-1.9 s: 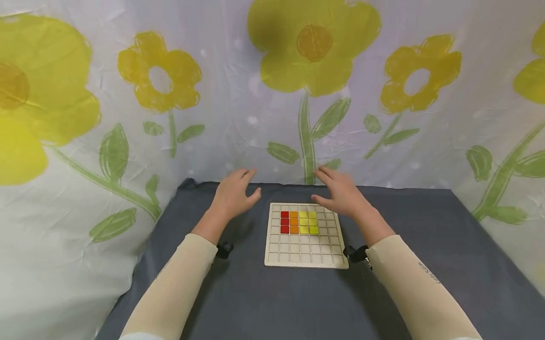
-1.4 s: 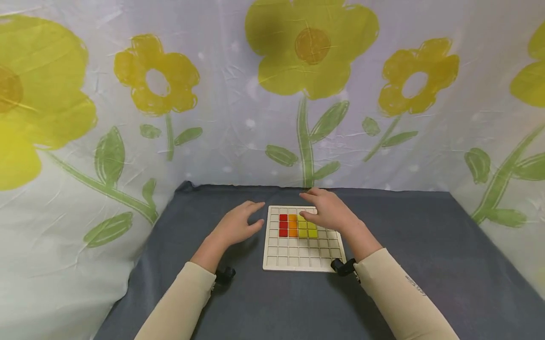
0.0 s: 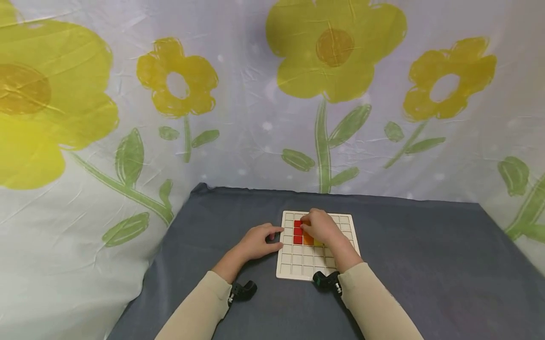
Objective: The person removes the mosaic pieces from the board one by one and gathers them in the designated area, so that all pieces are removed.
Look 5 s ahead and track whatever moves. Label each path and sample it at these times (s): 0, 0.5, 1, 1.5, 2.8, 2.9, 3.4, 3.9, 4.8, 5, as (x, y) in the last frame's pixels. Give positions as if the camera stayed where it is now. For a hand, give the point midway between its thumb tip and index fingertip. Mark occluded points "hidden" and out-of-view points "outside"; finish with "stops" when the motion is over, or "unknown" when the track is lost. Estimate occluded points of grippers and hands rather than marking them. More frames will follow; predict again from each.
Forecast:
red square tile: (297, 224) (297, 223) (307, 217) (328, 210) (362, 227) stops
right hand: (294, 222) (293, 220) (303, 215) (325, 209) (357, 225) (357, 225) (356, 222) (347, 211) (306, 211) (301, 213)

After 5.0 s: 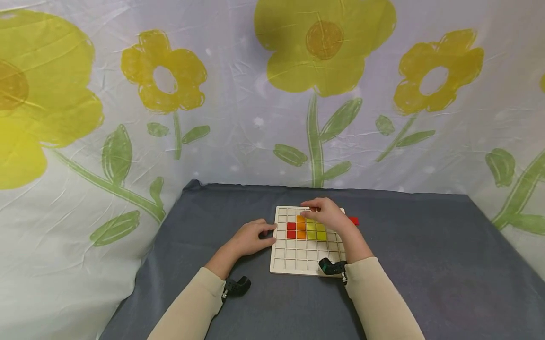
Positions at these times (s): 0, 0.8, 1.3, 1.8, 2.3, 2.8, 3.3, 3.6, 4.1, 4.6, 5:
orange square tile: (301, 219) (300, 219) (301, 218) (302, 214) (316, 204) (331, 199) (348, 200) (357, 202) (368, 214) (366, 221) (367, 221)
right hand: (294, 209) (295, 218) (296, 217) (298, 212) (312, 204) (328, 199) (344, 198) (353, 201) (364, 213) (362, 219) (362, 219)

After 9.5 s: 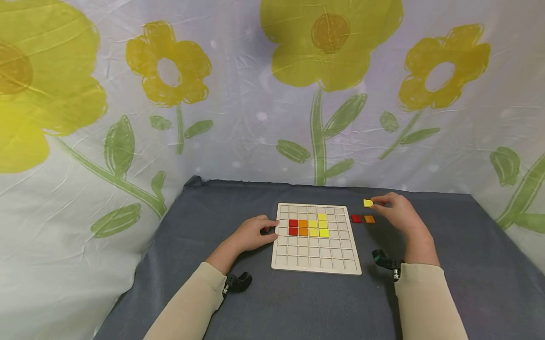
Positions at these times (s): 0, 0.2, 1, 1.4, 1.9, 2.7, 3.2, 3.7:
yellow square tile: (368, 203) (374, 205) (383, 219) stops
right hand: (362, 203) (369, 206) (378, 218) (374, 209) (354, 202) (321, 212) (319, 218) (317, 215)

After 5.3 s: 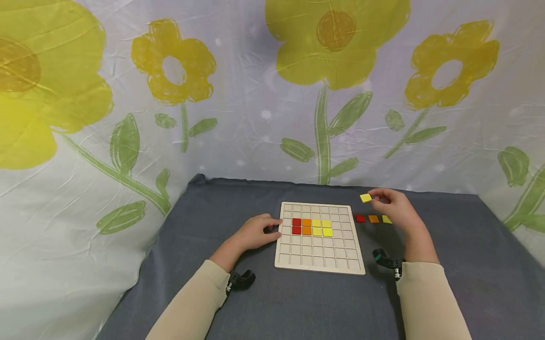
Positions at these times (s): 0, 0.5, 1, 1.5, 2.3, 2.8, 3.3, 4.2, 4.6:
yellow square tile: (365, 197) (388, 201) (404, 214) (404, 220) stops
right hand: (361, 197) (383, 200) (399, 213) (401, 220) (389, 206) (365, 196) (338, 192) (299, 207) (294, 219)

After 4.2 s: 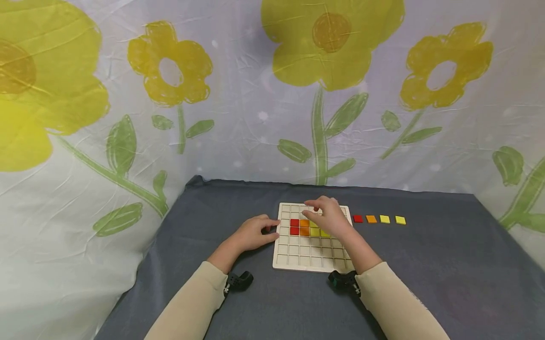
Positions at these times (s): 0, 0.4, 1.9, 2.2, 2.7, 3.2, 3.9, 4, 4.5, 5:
red square tile: (295, 223) (295, 223) (295, 218) (301, 211) (317, 206) (346, 211) (361, 222) (361, 225) stops
right hand: (296, 208) (292, 220) (291, 217) (297, 211) (314, 206) (342, 210) (356, 221) (356, 224) (355, 228) (356, 223)

